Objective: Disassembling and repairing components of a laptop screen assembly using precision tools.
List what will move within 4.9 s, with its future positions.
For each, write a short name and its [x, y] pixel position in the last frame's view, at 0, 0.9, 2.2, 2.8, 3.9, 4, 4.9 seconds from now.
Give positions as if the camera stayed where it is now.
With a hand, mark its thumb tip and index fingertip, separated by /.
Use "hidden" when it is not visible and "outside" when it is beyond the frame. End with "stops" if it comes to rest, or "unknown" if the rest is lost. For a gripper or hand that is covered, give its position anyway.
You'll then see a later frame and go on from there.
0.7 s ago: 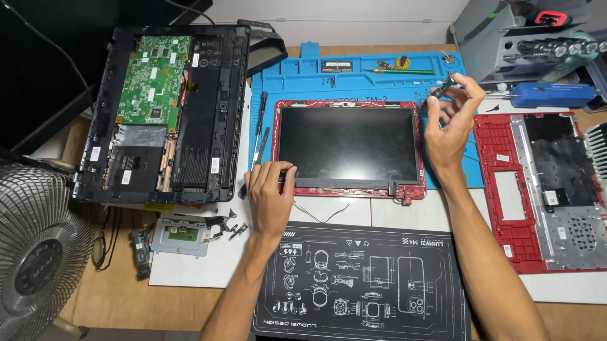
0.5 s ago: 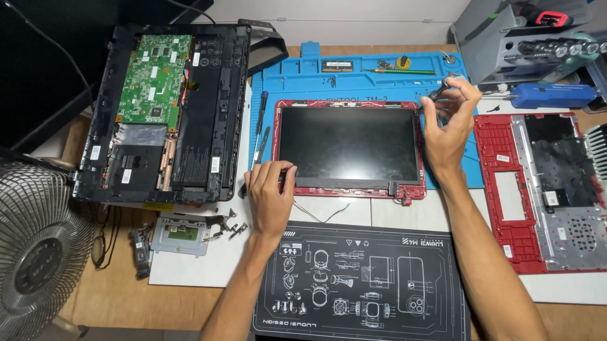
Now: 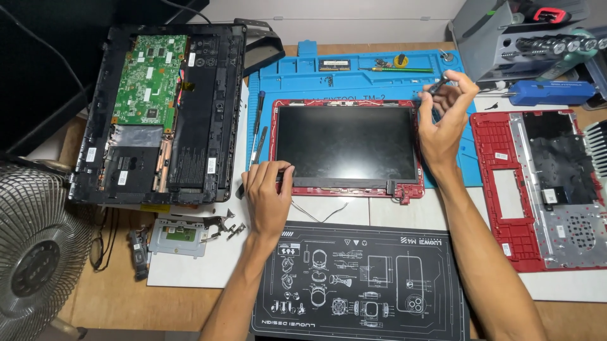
black and silver precision screwdriver: [435, 87] [438, 87] [437, 88] [436, 88] [433, 90] [435, 89] [413, 103]
left hand: [292, 166]/[290, 169] [335, 151]/[331, 153] [365, 136]/[362, 139] [365, 137]/[363, 139] [365, 139]/[363, 140] [365, 138]/[363, 140] [366, 133]/[363, 132]
right hand: [428, 93]/[450, 72] [431, 93]/[452, 70] [427, 94]/[455, 74] [430, 95]/[453, 72] [426, 95]/[451, 75] [432, 95]/[453, 73] [411, 104]/[422, 91]

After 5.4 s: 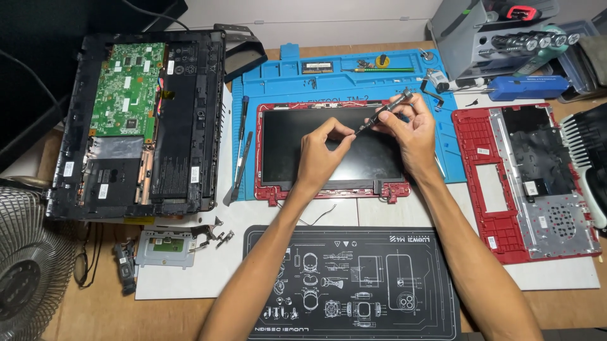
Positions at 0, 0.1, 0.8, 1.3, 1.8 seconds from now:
black and silver precision screwdriver: [384, 111] [383, 112] [359, 136] [343, 142] [344, 139]
left hand: [354, 137]/[350, 137] [354, 138]/[351, 137] [331, 119]/[329, 124] [334, 121]/[330, 125] [337, 122]/[333, 124]
right hand: [380, 111]/[392, 99] [380, 112]/[392, 99] [346, 142]/[346, 128] [340, 148]/[341, 138] [398, 115]/[395, 106]

